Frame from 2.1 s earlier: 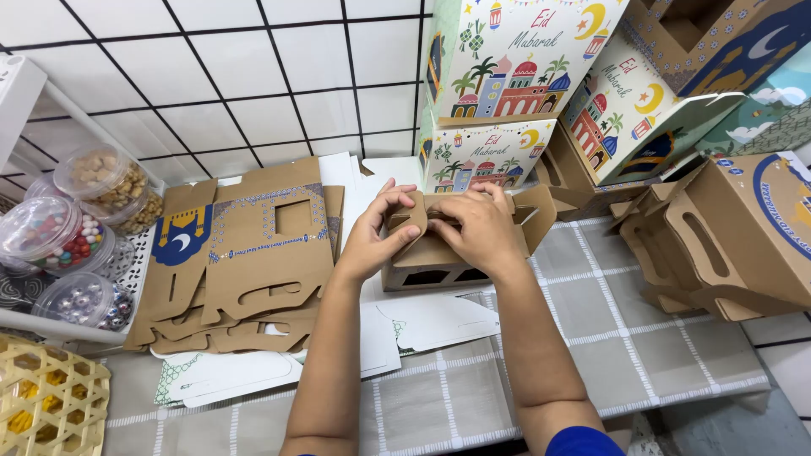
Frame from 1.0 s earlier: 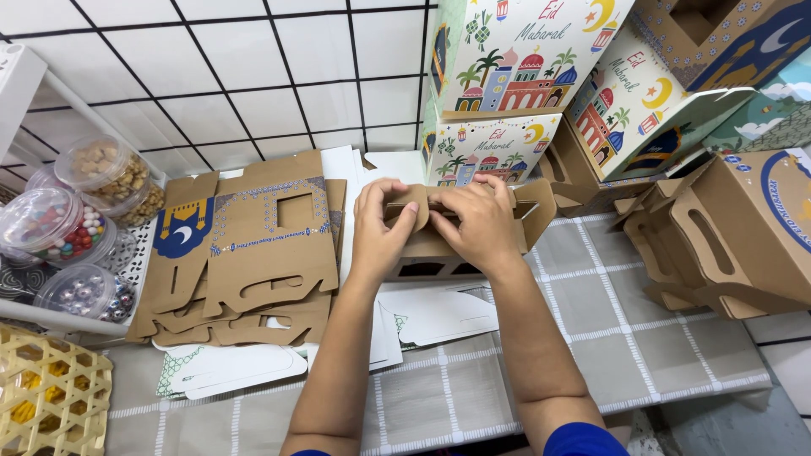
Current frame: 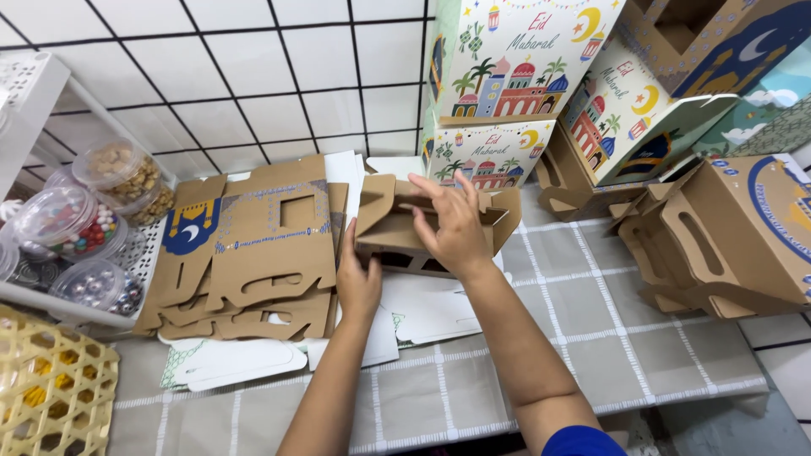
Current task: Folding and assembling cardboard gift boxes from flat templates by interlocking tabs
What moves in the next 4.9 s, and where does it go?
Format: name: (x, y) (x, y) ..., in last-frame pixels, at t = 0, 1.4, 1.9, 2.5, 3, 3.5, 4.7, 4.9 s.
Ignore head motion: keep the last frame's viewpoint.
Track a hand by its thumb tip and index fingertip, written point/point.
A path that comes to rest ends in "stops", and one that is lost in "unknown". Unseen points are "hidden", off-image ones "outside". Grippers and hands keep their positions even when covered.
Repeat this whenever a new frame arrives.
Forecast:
brown cardboard gable gift box: (424, 231) (417, 213) (413, 210) (411, 210) (408, 211) (410, 211) (469, 209) (477, 213)
left hand: (372, 260)/(351, 217) (448, 173)/(449, 168) (447, 176)/(446, 172) (447, 177)/(447, 173) (447, 177)/(448, 174) (447, 180)/(447, 175) (439, 221)/(401, 193) (456, 236)/(407, 193)
right hand: (415, 210)/(412, 181) (516, 179)/(495, 153) (476, 203)/(478, 153) (474, 188)/(474, 176) (468, 190)/(465, 183) (474, 192)/(478, 185) (527, 169)/(528, 166) (540, 166)/(536, 162)

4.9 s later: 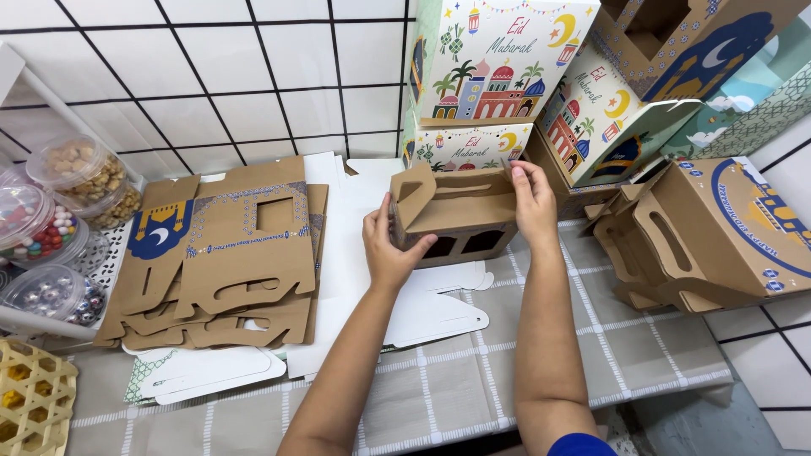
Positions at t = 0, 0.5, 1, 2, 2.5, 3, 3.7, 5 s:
brown cardboard gable gift box: (456, 215) (460, 214) (457, 219) (467, 227) (464, 230) (472, 242) (475, 249) (476, 260)
left hand: (435, 238)/(386, 195) (449, 264)/(399, 206) (452, 270)/(408, 210) (431, 248)/(391, 194) (406, 235)/(387, 198) (432, 254)/(409, 193) (428, 255)/(412, 195) (431, 234)/(418, 218)
right hand: (517, 168)/(513, 164) (511, 175)/(524, 150) (472, 205)/(463, 209) (551, 172)/(564, 156) (547, 179)/(530, 168) (503, 208)/(513, 187) (508, 191)/(503, 198) (502, 233)/(489, 221)

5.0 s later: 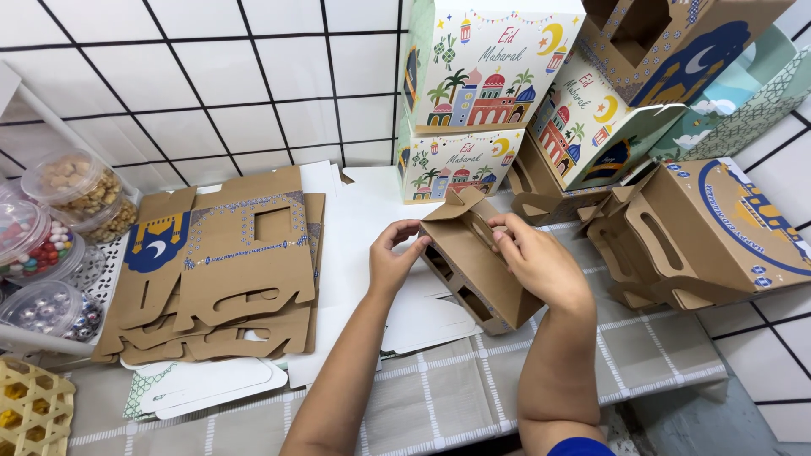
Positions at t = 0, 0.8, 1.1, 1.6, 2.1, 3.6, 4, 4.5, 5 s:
brown cardboard gable gift box: (482, 262) (733, 192) (791, 184) (799, 183) (705, 190) stops
brown gift box template with blue crescent print: (229, 247) (229, 247) (229, 247) (229, 247) (229, 247) (232, 245) (246, 241) (236, 241) (235, 241)
left hand: (432, 239)/(418, 223) (422, 234)/(420, 226) (422, 232)/(421, 225) (422, 232)/(422, 225) (372, 217)/(375, 207) (331, 252)/(292, 220) (328, 255)/(310, 224) (320, 261)/(296, 222) (324, 250)/(298, 223)
right hand: (503, 236)/(489, 224) (728, 230)/(725, 195) (737, 196)/(727, 185) (723, 190)/(733, 178) (401, 199)/(401, 185) (385, 216)/(397, 228) stops

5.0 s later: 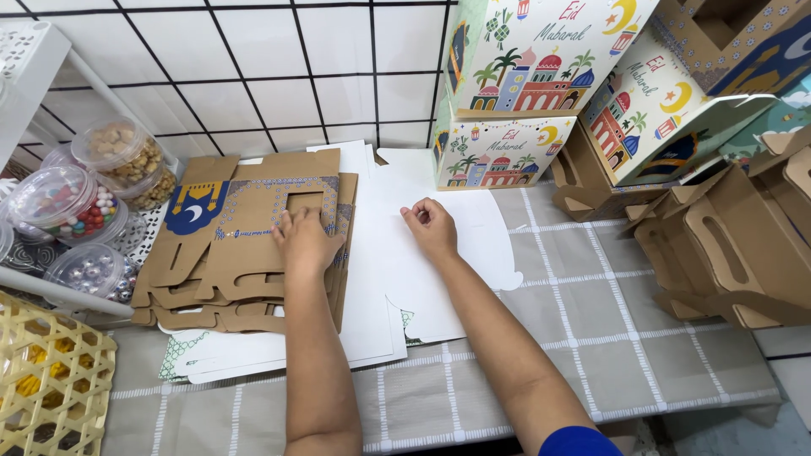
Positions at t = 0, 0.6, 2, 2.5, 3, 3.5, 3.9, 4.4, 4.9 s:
left hand: (344, 239)/(318, 210) (349, 249)/(315, 203) (422, 260)/(395, 221) (460, 321)/(423, 238) (469, 350)/(475, 275) (462, 344)/(473, 275) (474, 314)/(476, 298) (366, 241)/(341, 213) (366, 235)/(344, 215)
right hand: (404, 211)/(413, 218) (403, 212)/(412, 217) (396, 220)/(405, 200) (422, 213)/(429, 197) (477, 205)/(477, 193) (487, 219)/(495, 215) (489, 222)/(498, 219) (483, 220)/(494, 211) (380, 238)/(382, 222)

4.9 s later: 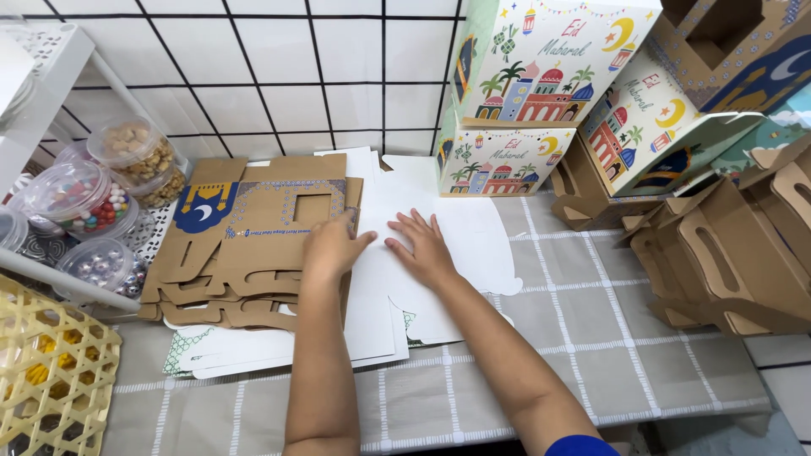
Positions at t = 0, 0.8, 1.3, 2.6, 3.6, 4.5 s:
brown gift box template with blue crescent print: (264, 224) (289, 219) (275, 222) (286, 215) (338, 206) (341, 199)
left hand: (373, 235)/(352, 215) (340, 247)/(308, 232) (269, 248)/(236, 232) (243, 250)/(183, 245) (261, 276)/(243, 224) (264, 275)/(239, 211)
right hand: (385, 239)/(387, 225) (391, 232)/(389, 227) (386, 240)/(391, 234) (399, 225)/(395, 227) (428, 213)/(431, 205) (423, 209)/(438, 175)

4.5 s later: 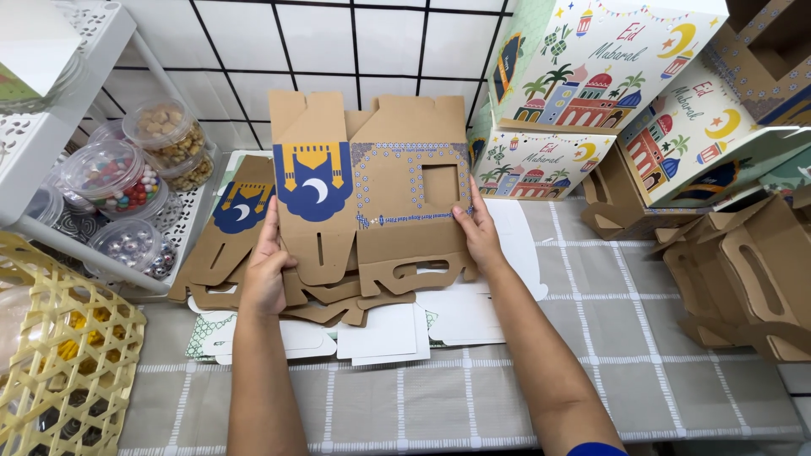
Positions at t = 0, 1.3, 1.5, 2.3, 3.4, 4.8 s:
brown gift box template with blue crescent print: (371, 193) (343, 165) (356, 170) (404, 198) (414, 220) (406, 248)
small curved cardboard cutout strip: hidden (469, 232) hidden hidden (554, 256) (554, 256)
left hand: (292, 264)/(270, 199) (276, 256)/(243, 199) (286, 258)/(257, 199) (313, 277)/(299, 200) (364, 279)/(340, 210) (374, 276)/(345, 219)
right hand: (453, 207)/(470, 173) (488, 236)/(478, 235) (550, 211)/(571, 189) (473, 220)/(522, 170) (433, 269)/(433, 219) (407, 303)/(400, 254)

